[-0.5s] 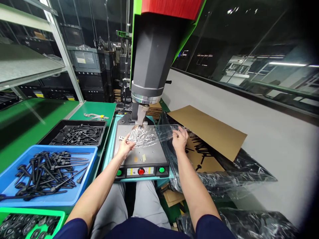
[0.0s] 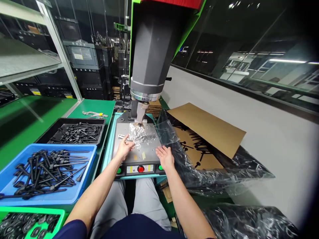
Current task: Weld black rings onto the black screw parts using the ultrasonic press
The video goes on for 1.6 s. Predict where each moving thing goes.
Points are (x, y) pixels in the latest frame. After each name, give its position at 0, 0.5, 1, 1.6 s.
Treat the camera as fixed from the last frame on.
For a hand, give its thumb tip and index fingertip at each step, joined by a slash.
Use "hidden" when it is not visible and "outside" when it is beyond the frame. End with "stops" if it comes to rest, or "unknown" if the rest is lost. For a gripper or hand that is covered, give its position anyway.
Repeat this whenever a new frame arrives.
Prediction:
left hand: (136, 143)/(128, 135) (132, 142)/(127, 136) (133, 141)/(128, 138) (118, 171)/(111, 164)
right hand: (169, 146)/(163, 146) (158, 140)/(157, 138) (154, 141)/(152, 141) (162, 167)/(168, 162)

